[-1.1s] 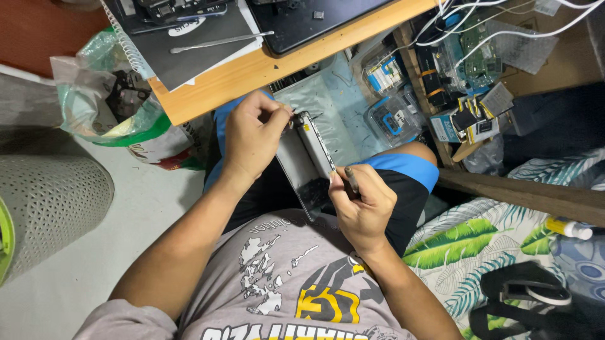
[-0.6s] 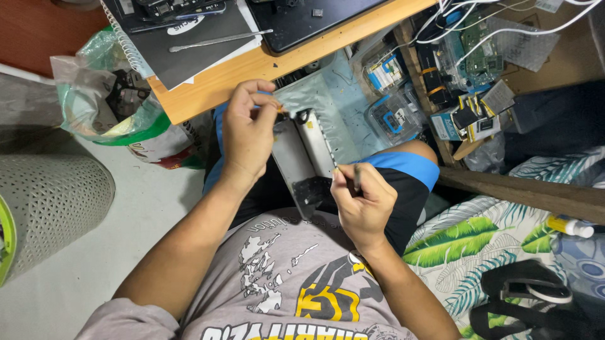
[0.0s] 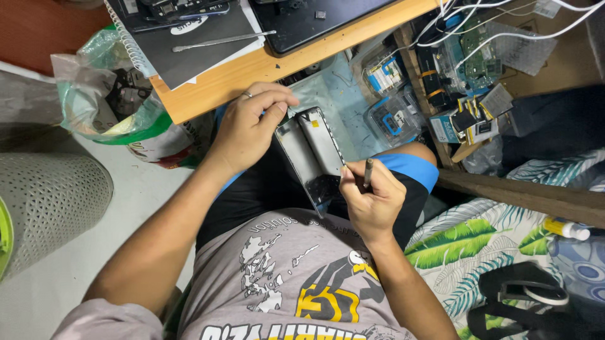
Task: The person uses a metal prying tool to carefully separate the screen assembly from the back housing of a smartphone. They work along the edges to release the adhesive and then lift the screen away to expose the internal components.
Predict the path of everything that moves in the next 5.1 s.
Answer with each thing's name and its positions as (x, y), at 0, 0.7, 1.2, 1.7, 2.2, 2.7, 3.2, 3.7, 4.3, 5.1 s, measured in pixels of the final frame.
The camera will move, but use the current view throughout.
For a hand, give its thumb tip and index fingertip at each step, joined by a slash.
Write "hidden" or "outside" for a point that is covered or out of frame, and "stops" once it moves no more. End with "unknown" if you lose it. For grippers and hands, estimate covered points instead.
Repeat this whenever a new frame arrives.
phone screen panel with flex cable: (301, 165) (300, 165) (305, 164) (303, 159) (310, 160) (303, 157) (306, 150) (302, 146) (297, 143) (307, 145)
phone housing frame: (322, 149) (322, 151) (326, 146) (329, 142) (330, 141) (329, 139) (344, 132) (347, 134) (340, 143) (344, 147)
metal prying tool: (368, 174) (358, 182) (370, 172) (378, 162) (381, 158) (374, 167) (406, 150) (408, 133) (372, 124) (380, 118)
left hand: (285, 104)/(293, 101) (287, 121)/(281, 120) (298, 130)/(288, 120) (289, 119)/(297, 110) (294, 128)/(288, 119) (302, 129)/(304, 105) (298, 119)/(305, 106) (296, 115)/(298, 103) (292, 114)/(298, 106) (305, 110)/(310, 104)
right hand: (345, 168)/(347, 167) (342, 170)/(347, 168) (350, 166)/(353, 165) (354, 160)/(355, 158) (354, 158)/(355, 155) (352, 157)/(354, 158) (370, 151)/(368, 151) (379, 143)/(373, 144) (354, 137)/(353, 141) (361, 128)/(347, 126)

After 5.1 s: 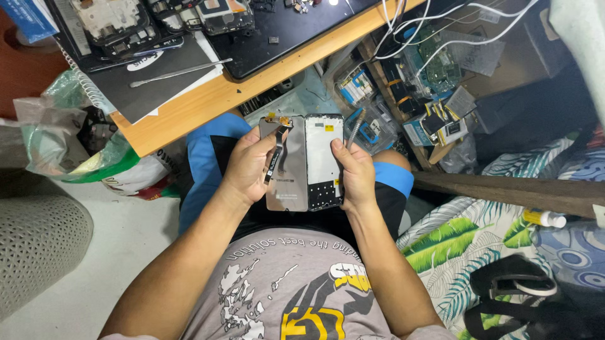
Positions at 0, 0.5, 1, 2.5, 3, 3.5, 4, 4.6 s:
phone screen panel with flex cable: (286, 164) (291, 166) (288, 174) (301, 143) (300, 142) (306, 139) (267, 133) (260, 149)
phone housing frame: (323, 161) (325, 163) (329, 168) (335, 150) (343, 147) (351, 146) (314, 138) (303, 155)
metal prying tool: (354, 131) (356, 130) (363, 141) (367, 123) (379, 117) (388, 124) (383, 125) (385, 118)
left hand: (281, 130)/(285, 125) (279, 138)/(284, 129) (277, 142)/(282, 132) (305, 163)/(311, 159) (307, 165)/(310, 159) (312, 164)/(310, 157) (279, 158)/(279, 149) (270, 169)/(267, 167)
right hand: (337, 142)/(324, 141) (337, 142)/(323, 139) (339, 151)/(335, 149) (348, 132)/(334, 129) (355, 130)/(348, 129) (362, 139)/(358, 133) (375, 133)/(355, 135) (350, 131)/(354, 123)

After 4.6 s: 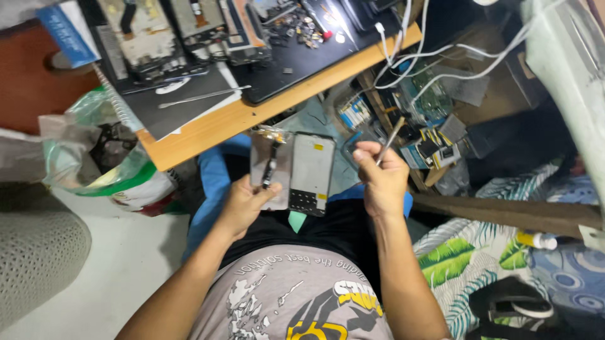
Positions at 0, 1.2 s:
phone screen panel with flex cable: (270, 168) (282, 170)
metal prying tool: (389, 142) (242, 71)
right hand: (357, 153)/(360, 145) (259, 94)/(249, 78)

